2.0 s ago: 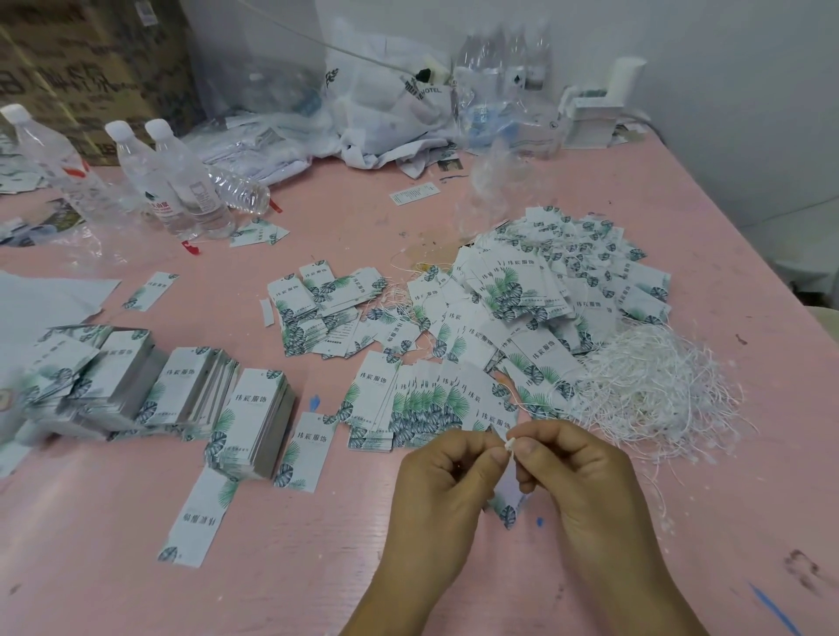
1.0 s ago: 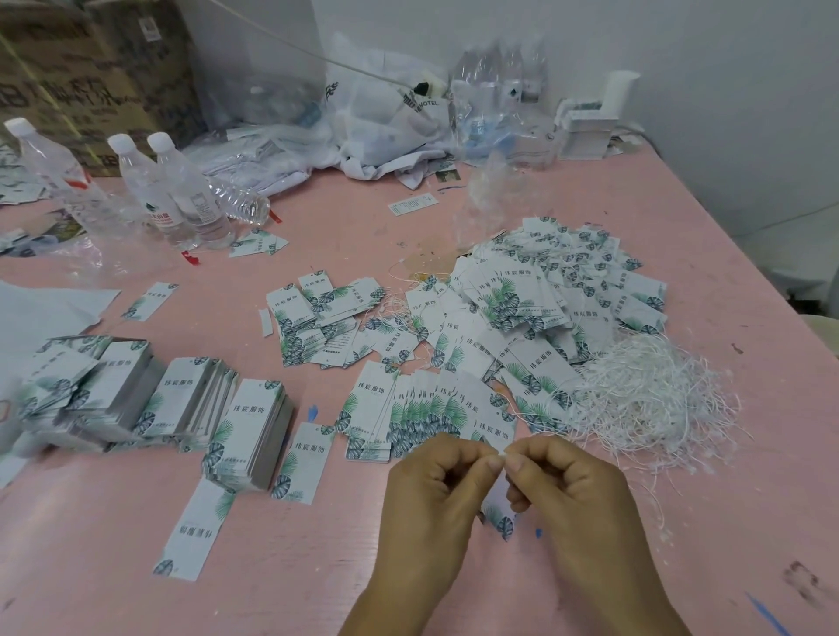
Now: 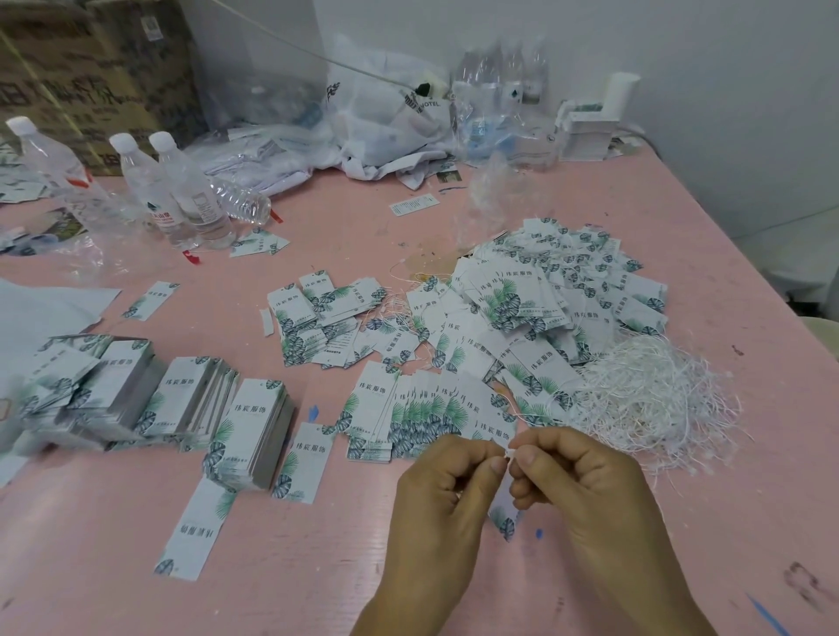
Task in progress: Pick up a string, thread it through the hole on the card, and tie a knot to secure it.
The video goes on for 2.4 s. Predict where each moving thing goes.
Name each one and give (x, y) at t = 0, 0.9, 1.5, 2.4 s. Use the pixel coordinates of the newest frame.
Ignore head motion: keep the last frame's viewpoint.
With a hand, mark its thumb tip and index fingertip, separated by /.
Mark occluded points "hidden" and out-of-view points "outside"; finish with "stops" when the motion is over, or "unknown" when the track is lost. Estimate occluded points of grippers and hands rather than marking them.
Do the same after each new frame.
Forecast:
leaf-print tag card: (505, 507) (504, 508) (503, 512) (481, 487)
white string: (509, 455) (505, 460) (510, 472) (428, 416)
left hand: (505, 458)/(517, 461) (502, 459)/(511, 471) (513, 473)/(518, 479) (400, 398)/(408, 412)
right hand: (514, 454)/(503, 447) (510, 458)/(496, 446) (499, 471)/(509, 463) (478, 519)/(464, 496)

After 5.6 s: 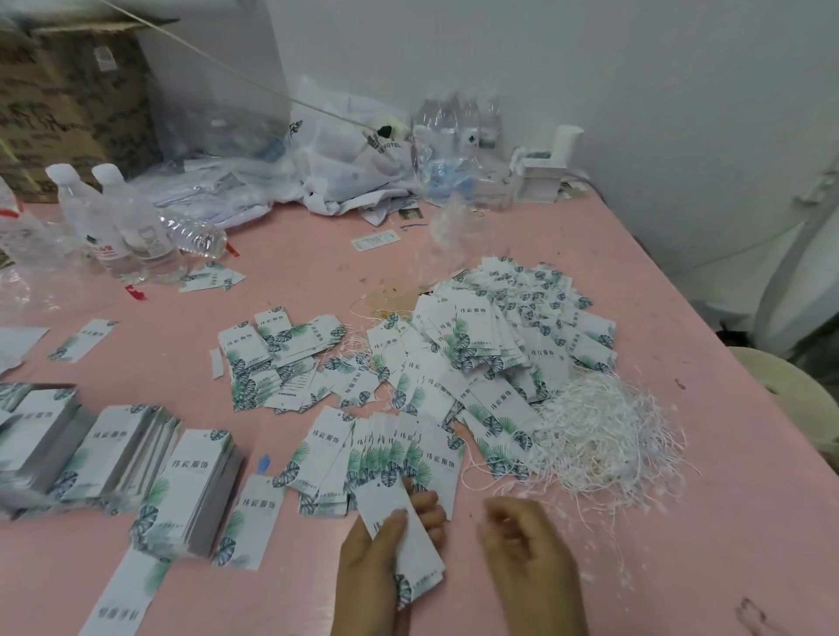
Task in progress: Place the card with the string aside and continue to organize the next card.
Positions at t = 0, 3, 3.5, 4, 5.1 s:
long leaf-print tag card: (402, 540) (440, 583) (437, 578) (434, 574) (450, 571)
white string: hidden (438, 514) (466, 526) (495, 538) (478, 525)
left hand: (411, 519)/(414, 490) (436, 523)/(440, 531) unknown
right hand: (468, 541)/(470, 521) (448, 531)/(439, 514) unknown

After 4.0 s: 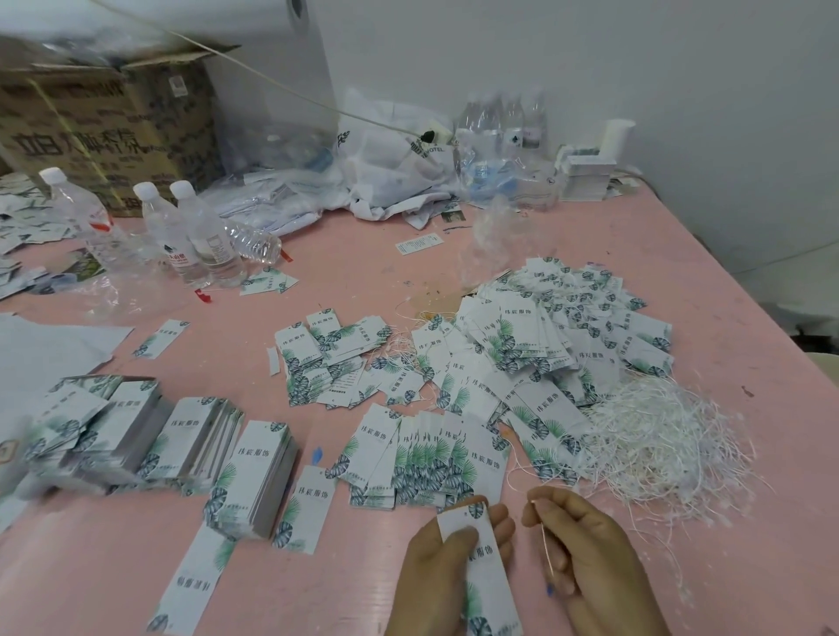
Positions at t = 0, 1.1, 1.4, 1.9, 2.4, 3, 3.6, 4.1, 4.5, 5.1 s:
long leaf-print tag card: (481, 572) (498, 569) (505, 575) (500, 569) (504, 579) hidden hidden (513, 569) (518, 564) (475, 525)
short leaf-print tag card: hidden (457, 556) (457, 547) (439, 520) (451, 536) (464, 558) (472, 559) (455, 548) (448, 544) (466, 524)
white string: (544, 540) (527, 526) (531, 530) (510, 534) (489, 513) (488, 518) (477, 509) (492, 522) (509, 516) (493, 504)
left hand: (479, 541)/(495, 513) (475, 526)/(493, 500) (498, 538)/(489, 504) (470, 517)/(476, 505) (483, 516)/(476, 491) (431, 496)/(469, 521) (480, 512)/(481, 518) (436, 504)/(451, 515) (409, 484)/(434, 496) (385, 462)/(401, 479)
right hand: (536, 511)/(524, 511) (491, 518)/(491, 510) (491, 528)/(493, 535) (549, 499)/(535, 490) (487, 523)/(482, 524) (472, 525)/(473, 527) (479, 525)/(480, 532) (530, 521)/(517, 492) (543, 513)/(522, 499) (548, 516)/(530, 497)

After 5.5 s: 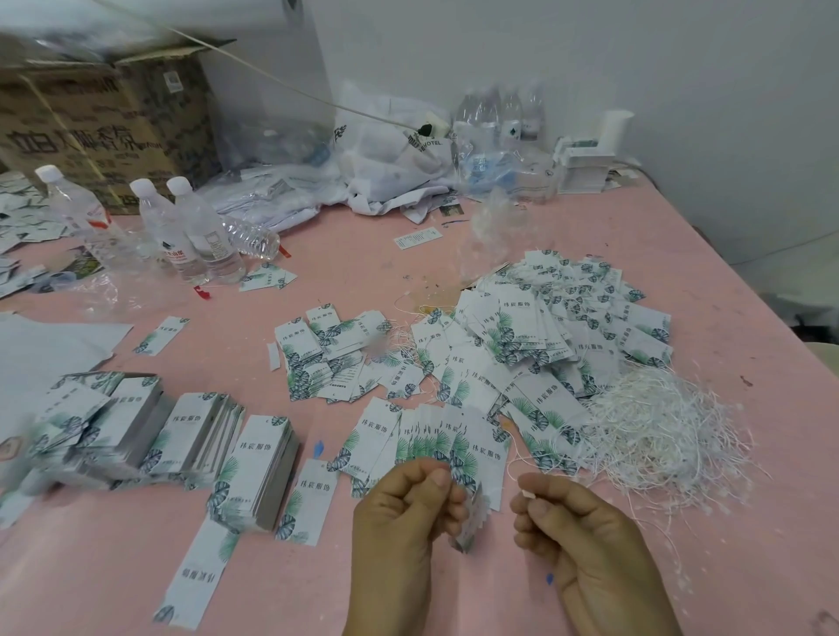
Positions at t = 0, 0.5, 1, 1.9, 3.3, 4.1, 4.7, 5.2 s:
long leaf-print tag card: (472, 519) (499, 541) (503, 545) (504, 561) (498, 569) hidden hidden (467, 534)
white string: (505, 500) (512, 501) (509, 502) (506, 509) (502, 516) (499, 520) (484, 500) (434, 468)
left hand: (450, 481)/(454, 471) (503, 512)/(509, 492) (501, 509)/(514, 497) (507, 522)/(513, 515) (510, 526)/(504, 533) (521, 536)/(495, 535) (494, 519)/(483, 512) (433, 456)/(428, 458)
right hand: (527, 520)/(512, 493) (528, 514)/(514, 483) (514, 508)/(514, 490) (507, 515)/(498, 499) (502, 527)/(496, 524) (497, 535)/(487, 528) (510, 516)/(488, 495) (464, 577)/(432, 534)

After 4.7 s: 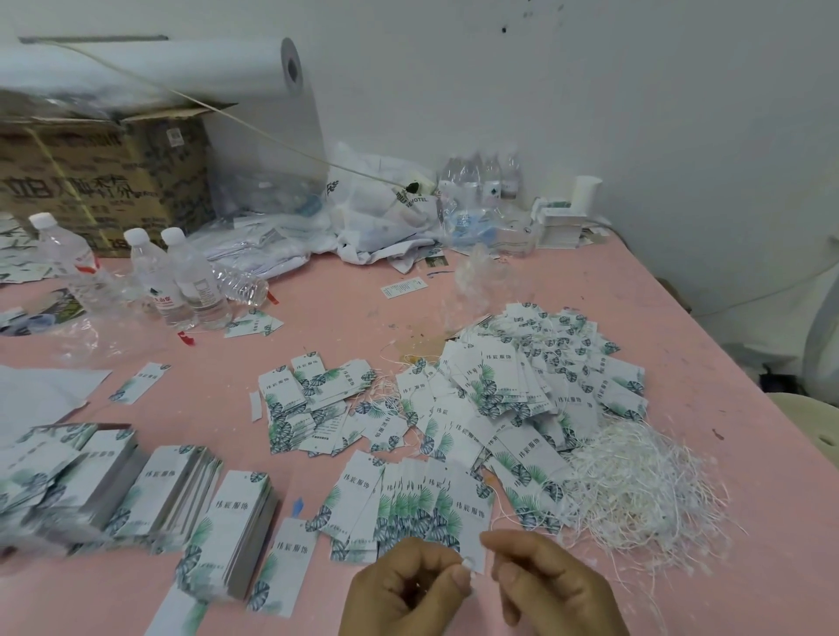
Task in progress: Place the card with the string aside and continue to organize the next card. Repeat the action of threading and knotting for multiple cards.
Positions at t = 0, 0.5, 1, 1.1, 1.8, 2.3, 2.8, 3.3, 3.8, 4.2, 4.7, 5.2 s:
long leaf-print tag card: hidden (450, 604) (506, 461) (516, 391) hidden hidden hidden hidden hidden hidden hidden hidden
white string: (467, 566) (416, 532) hidden hidden hidden hidden hidden hidden hidden hidden hidden hidden
short leaf-print tag card: hidden hidden hidden hidden (453, 542) (446, 554) (491, 554) (483, 556) (493, 565) (492, 562) hidden hidden
long leaf-print tag card: (347, 494) (347, 494) (347, 494) (347, 494) (347, 494) (347, 494) (347, 494) (352, 485) (444, 566) (471, 577) (433, 600) (439, 606)
left hand: (476, 589)/(466, 580) (415, 522)/(410, 521) (431, 577)/(441, 573) (430, 575)/(433, 568) (429, 574)/(434, 564) (441, 565)/(459, 567) (395, 526)/(391, 508) (344, 494)/(333, 465) (447, 563)/(455, 561) (479, 596)/(472, 588) (465, 610)/(468, 564) (452, 579)/(440, 534)
right hand: (493, 583)/(470, 561) outside/(413, 605) (517, 460)/(505, 449) (525, 393)/(514, 379) (459, 559)/(453, 540) (486, 592)/(459, 544) (492, 566)/(499, 546) (483, 572)/(489, 550) (494, 573)/(488, 552) (479, 603)/(474, 574) (475, 603)/(462, 614) (552, 545)/(552, 535)

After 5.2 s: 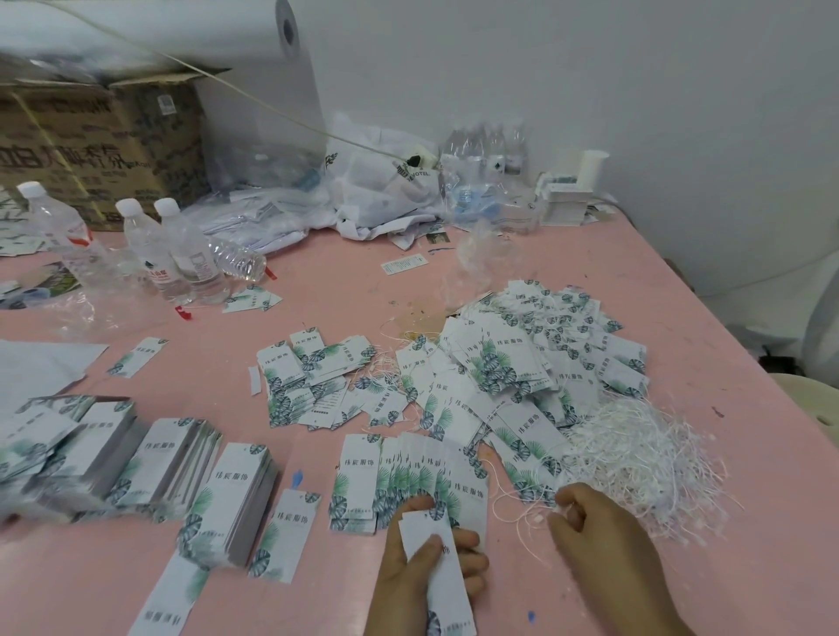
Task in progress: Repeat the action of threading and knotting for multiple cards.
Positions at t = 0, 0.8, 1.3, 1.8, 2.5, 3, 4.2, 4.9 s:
long leaf-print tag card: (437, 574) (438, 585) (442, 589) (447, 593) (448, 606) (447, 598) (438, 608) (452, 594)
white string: (535, 522) (510, 510) (486, 525) (464, 538) (464, 536) (456, 545) (472, 552) (486, 541)
left hand: (450, 549)/(438, 506) (450, 583)/(439, 529) unknown
right hand: (549, 518)/(550, 508) (525, 503)/(525, 503) unknown

